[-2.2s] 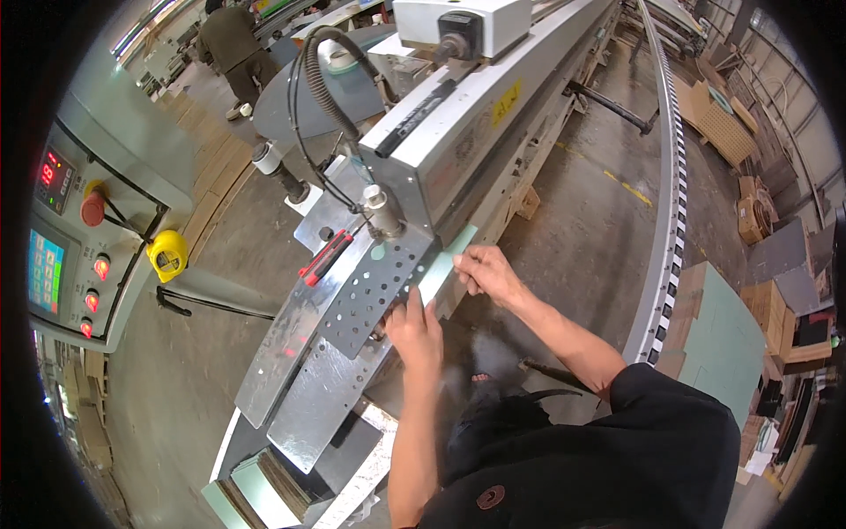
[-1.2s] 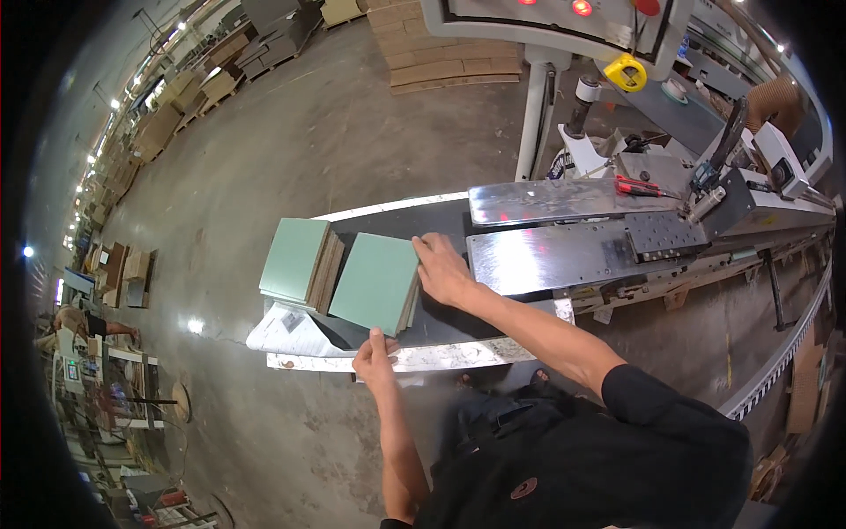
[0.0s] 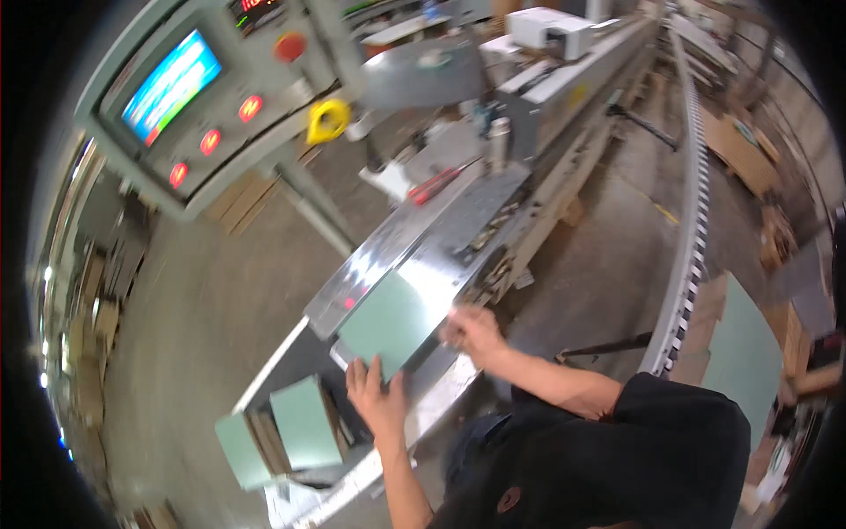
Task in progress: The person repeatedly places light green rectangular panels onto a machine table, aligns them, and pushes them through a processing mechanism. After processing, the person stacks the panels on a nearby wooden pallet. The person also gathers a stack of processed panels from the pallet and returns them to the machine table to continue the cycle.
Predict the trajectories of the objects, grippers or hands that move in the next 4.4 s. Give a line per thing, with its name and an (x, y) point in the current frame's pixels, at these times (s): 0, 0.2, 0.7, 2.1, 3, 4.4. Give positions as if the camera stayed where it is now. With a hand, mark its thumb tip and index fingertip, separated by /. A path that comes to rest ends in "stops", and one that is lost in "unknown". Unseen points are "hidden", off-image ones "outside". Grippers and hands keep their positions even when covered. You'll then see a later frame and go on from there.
light green rectangular panel: (393, 321) (388, 326) (393, 326) (513, 204) (555, 159) hidden
light green rectangular panel: (305, 423) (305, 423) (305, 423) (305, 423) (305, 423) (389, 324)
left hand: (399, 378)/(375, 360) (393, 374)/(370, 359) (392, 374)/(366, 359) (497, 261)/(480, 243) (392, 439)/(379, 436) (400, 381)/(378, 367)
right hand: (448, 318)/(449, 322) (432, 338)/(431, 348) (422, 332)/(427, 344) (521, 223)/(523, 234) (385, 393)/(371, 380) (441, 313)/(444, 312)

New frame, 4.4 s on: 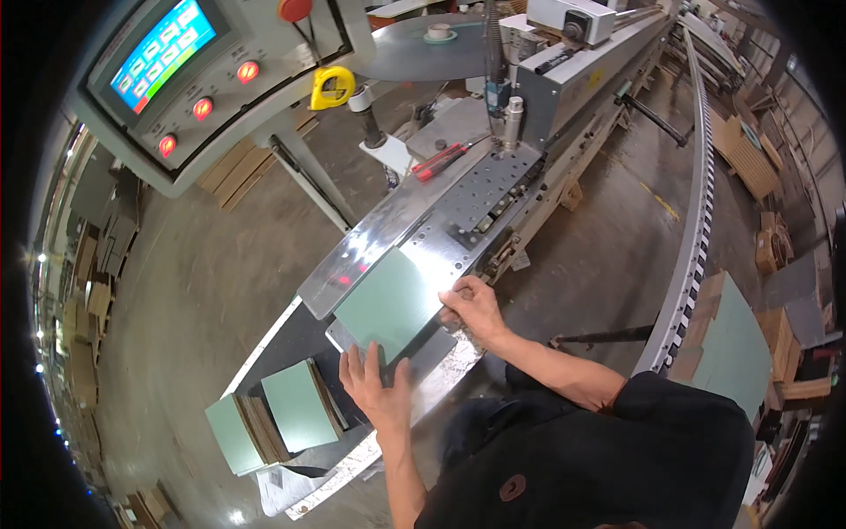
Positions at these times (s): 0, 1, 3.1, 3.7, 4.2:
light green rectangular panel: (300, 406) (300, 406) (292, 414) (318, 428) (394, 315)
left hand: (400, 364)/(377, 350) (389, 357)/(366, 343) (341, 438)/(349, 435) (355, 465)/(367, 481) (397, 373)/(373, 363)
right hand: (444, 294)/(447, 294) (426, 344)/(426, 311) (324, 383)/(303, 362) (374, 403)/(368, 386) (441, 310)/(437, 311)

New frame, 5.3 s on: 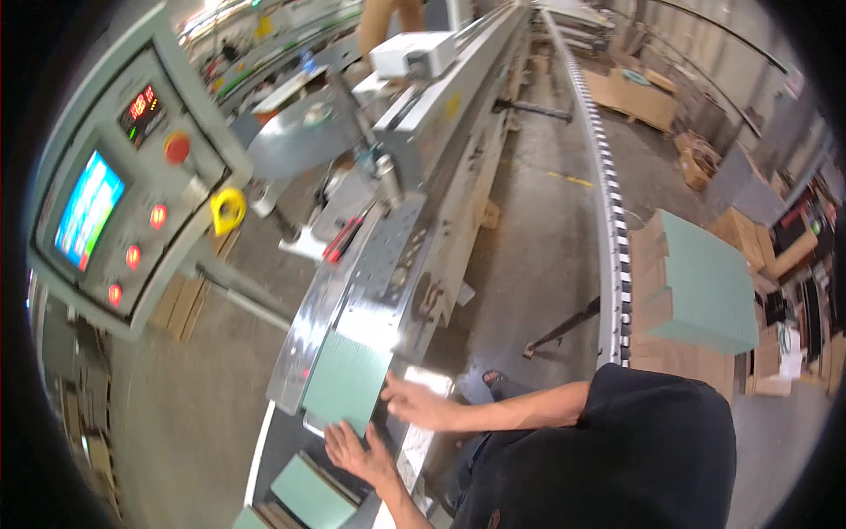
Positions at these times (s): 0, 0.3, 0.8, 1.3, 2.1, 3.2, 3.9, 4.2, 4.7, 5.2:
light green rectangular panel: (346, 382) (351, 352) (402, 251) (443, 197) (448, 171) hidden hidden hidden hidden hidden
light green rectangular panel: (313, 495) (313, 495) (313, 495) (313, 495) (310, 497) (344, 391) (345, 386) (345, 388) (350, 357) (402, 260)
left hand: (369, 427)/(342, 423) (380, 405)/(356, 399) (414, 322)/(392, 309) (439, 253)/(424, 242) (356, 514)/(368, 508) (375, 437)/(348, 435) (368, 427)/(341, 425) (369, 433)/(340, 429) (377, 414)/(353, 406) (412, 328)/(391, 315)
right hand: (391, 405)/(384, 378) (405, 381)/(396, 351) (435, 291)/(429, 267) (454, 231)/(453, 212) (317, 470)/(292, 456) (388, 373)/(389, 374) (389, 404)/(380, 378) (388, 407)/(377, 374) (405, 385)/(394, 354) (438, 289)/(428, 266)

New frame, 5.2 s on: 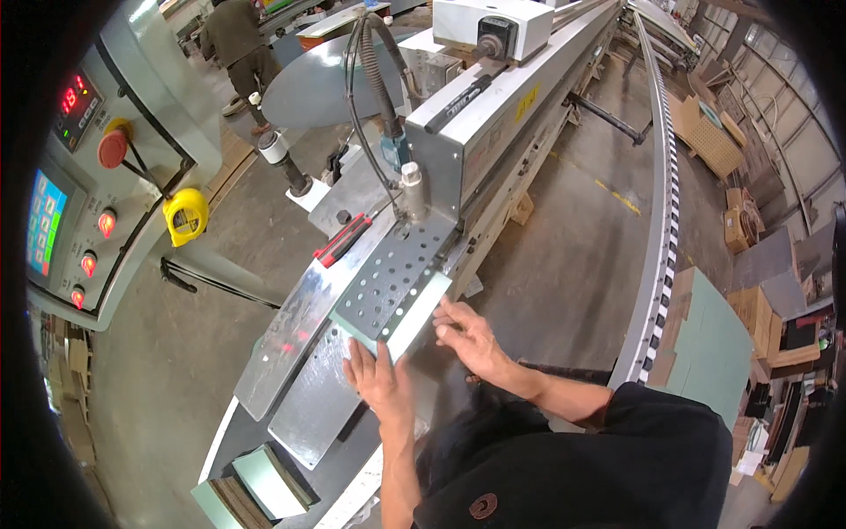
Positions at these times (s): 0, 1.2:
light green rectangular panel: (403, 312) (479, 237)
light green rectangular panel: (271, 481) (261, 501)
left hand: (400, 360)/(380, 343) (315, 512)/(311, 509)
right hand: (440, 328)/(437, 295) (287, 479)/(262, 461)

